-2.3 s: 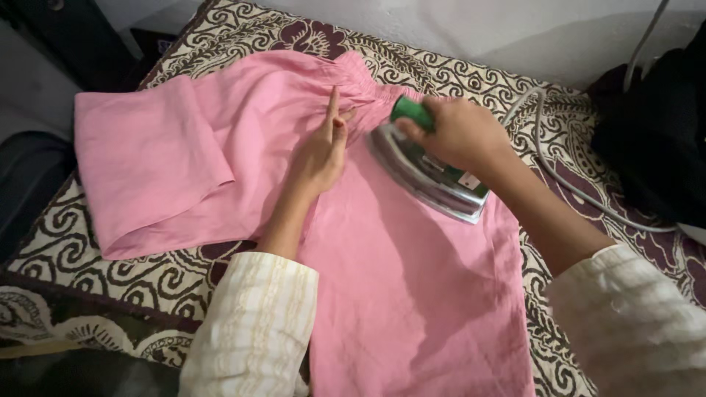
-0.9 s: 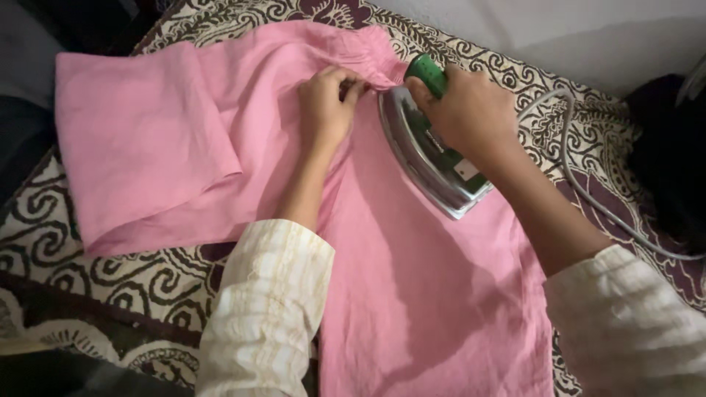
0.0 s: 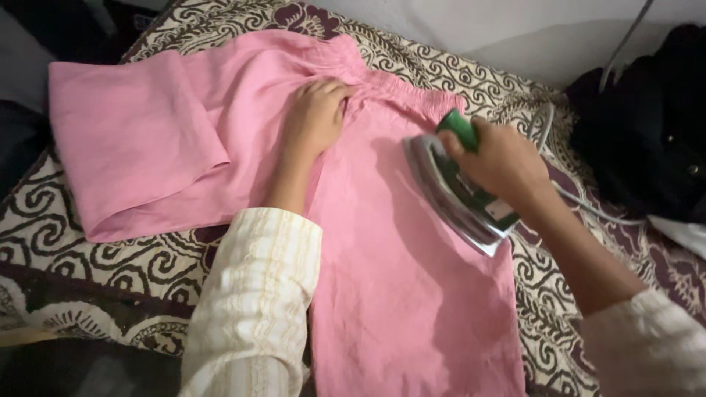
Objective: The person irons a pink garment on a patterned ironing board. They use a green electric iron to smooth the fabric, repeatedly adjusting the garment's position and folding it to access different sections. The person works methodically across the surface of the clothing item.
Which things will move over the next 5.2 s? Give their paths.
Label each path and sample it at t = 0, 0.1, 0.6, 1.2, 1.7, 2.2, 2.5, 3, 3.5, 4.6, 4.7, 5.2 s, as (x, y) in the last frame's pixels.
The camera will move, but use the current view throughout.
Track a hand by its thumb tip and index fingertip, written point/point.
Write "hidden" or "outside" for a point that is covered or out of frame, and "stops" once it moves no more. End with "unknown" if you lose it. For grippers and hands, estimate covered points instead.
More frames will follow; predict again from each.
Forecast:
green-handled electric iron: (463, 187) (454, 200) (393, 119) (373, 112) (421, 170) (497, 241) (510, 235) (504, 263) (507, 252) (514, 174) (514, 175) (507, 177)
pink trousers: (325, 182) (325, 182) (325, 182) (325, 182) (325, 182) (325, 182) (325, 182) (328, 201) (323, 199) (341, 190) (339, 191) (360, 189)
left hand: (344, 102)/(354, 88) (340, 104)/(351, 93) (309, 95)/(311, 61) (283, 72)/(287, 57) (323, 67)/(319, 35) (422, 171)/(426, 135) (440, 125)/(442, 120) (490, 148)/(491, 138) (514, 148)/(496, 130) (452, 135)/(439, 106) (444, 135)/(436, 100) (462, 126)/(459, 74)
right hand: (442, 139)/(469, 149) (431, 158)/(461, 154) (361, 70)/(393, 71) (338, 66)/(371, 67) (393, 126)/(420, 126) (492, 185)/(524, 201) (507, 180)/(540, 187) (507, 220)/(524, 222) (518, 207)/(543, 215) (524, 117)/(553, 123) (521, 118)/(545, 123) (511, 118)/(536, 123)

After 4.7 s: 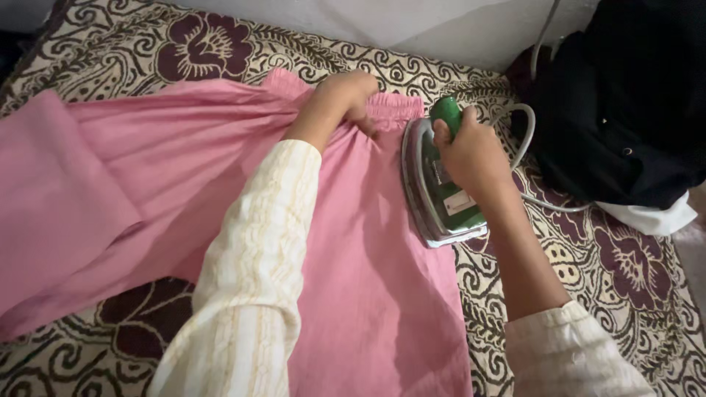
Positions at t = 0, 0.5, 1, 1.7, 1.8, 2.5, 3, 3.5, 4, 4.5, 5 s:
green-handled electric iron: (441, 179) (436, 180) (457, 263) (427, 215) (427, 216) (414, 234) (407, 234) (417, 204) (394, 192) (356, 267) (323, 264)
pink trousers: (267, 221) (282, 221) (262, 255) (262, 255) (262, 255) (257, 207) (253, 214) (240, 215) (240, 215) (222, 223) (247, 266)
left hand: (373, 141)/(362, 104) (386, 132)/(374, 78) (290, 198)/(262, 158) (241, 166)/(209, 148) (246, 133)/(211, 103) (296, 64)/(284, 29) (369, 125)/(362, 90) (304, 231)/(296, 173) (236, 286)/(206, 301) (218, 280)/(181, 268) (169, 299)/(149, 291)
right hand: (437, 121)/(464, 121) (429, 121)/(456, 122) (440, 220)/(463, 205) (406, 164)/(436, 158) (404, 167)/(434, 163) (399, 183)/(429, 183) (388, 194)/(417, 170) (383, 171)/(410, 142) (358, 154)/(396, 157) (332, 281)/(349, 239) (270, 249)/(320, 226)

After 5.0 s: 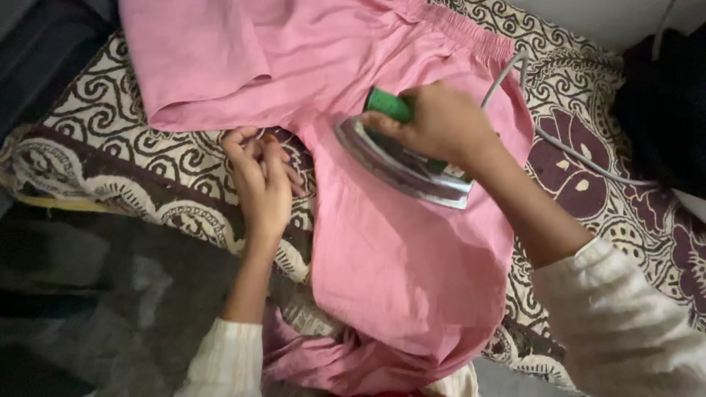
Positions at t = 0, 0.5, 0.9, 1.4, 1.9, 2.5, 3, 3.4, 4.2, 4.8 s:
green-handled electric iron: (406, 154) (395, 215) (464, 199) (474, 223) (411, 209) (385, 174) (396, 173) (359, 140) (381, 215) (415, 187)
pink trousers: (340, 112) (340, 112) (340, 112) (340, 112) (340, 112) (319, 128) (309, 123) (309, 123) (317, 114) (327, 110)
left hand: (274, 143)/(259, 134) (265, 145)/(269, 138) (319, 161)/(303, 152) (321, 174)/(310, 170) (347, 281)/(317, 272) (306, 287)/(303, 299) (337, 283)/(319, 239) (384, 301)/(356, 257) (283, 289)/(287, 289) (293, 284)/(295, 290)
right hand: (368, 123)/(411, 122) (362, 217)/(393, 190) (437, 192)/(460, 172) (447, 209)/(478, 195) (379, 212)/(413, 181) (341, 155)/(385, 134) (354, 159)/(393, 132) (319, 133)/(349, 100) (357, 246)/(361, 196) (376, 196)/(401, 166)

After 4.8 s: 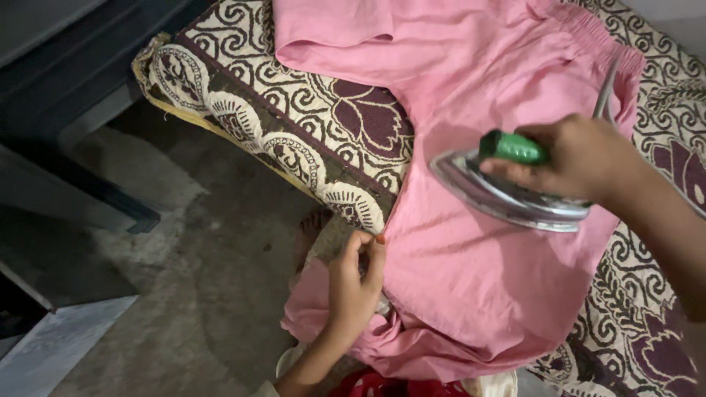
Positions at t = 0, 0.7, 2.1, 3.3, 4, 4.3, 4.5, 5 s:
green-handled electric iron: (511, 185) (571, 243) outside outside stops
pink trousers: (443, 88) (448, 102) (448, 102) (434, 98) (473, 51) (488, 26) (488, 49) (514, 27)
left hand: (380, 241)/(378, 248) (500, 147)/(500, 104) (533, 177)/(534, 129) outside outside outside outside (473, 146)/(463, 141)
right hand: (491, 177)/(515, 156) (558, 217)/(586, 212) outside (624, 118)/(645, 124) (676, 9)/(669, 10) (640, 15)/outside (611, 46)/(674, 19) (599, 54)/(619, 29)

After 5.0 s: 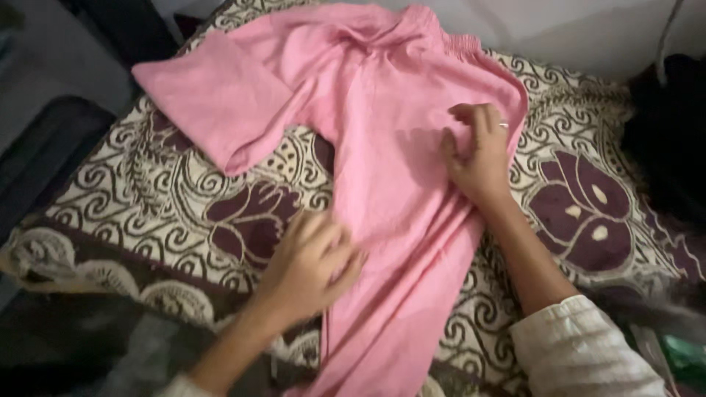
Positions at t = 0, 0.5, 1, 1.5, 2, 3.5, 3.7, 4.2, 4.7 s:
pink trousers: (370, 127) (368, 145) (376, 148) (377, 152) (380, 152) (381, 152) (376, 152) (367, 153) (367, 153)
left hand: (356, 257)/(347, 253) outside (370, 389)/(347, 393) outside (393, 368)/(374, 375) (327, 388)/(328, 365) (328, 382)/(327, 371) (403, 316)/(380, 263) (365, 193)/(363, 166)
right hand: (450, 132)/(456, 111) (429, 303)/(413, 294) (506, 316)/(520, 309) (487, 316)/(492, 315) (495, 330)/(483, 321) (515, 380)/(522, 368) (502, 371)/(518, 364) (410, 333)/(437, 278) (371, 212)/(376, 175)

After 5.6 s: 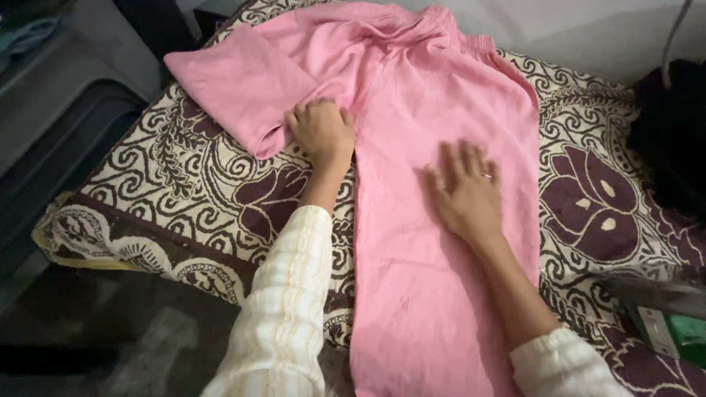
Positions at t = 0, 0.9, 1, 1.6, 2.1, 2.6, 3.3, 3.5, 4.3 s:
green-handled electric iron: (669, 314) (669, 314) (669, 314) (669, 314) (669, 314) (661, 208) (420, 164) (404, 150) (394, 191)
left hand: (344, 110)/(328, 113) (416, 196)/(406, 152) (423, 209)/(415, 166) (448, 239)/(421, 181) (443, 227)/(420, 178) (426, 244)/(379, 188) (422, 235)/(357, 188) (412, 239)/(356, 195) (385, 277)/(327, 236)
right hand: (430, 172)/(451, 142) (483, 183)/(518, 159) (443, 213)/(456, 180) (490, 259)/(519, 225) outside outside/(697, 221) (392, 124)/(430, 123) (378, 115)/(416, 109) (363, 165)/(399, 156)

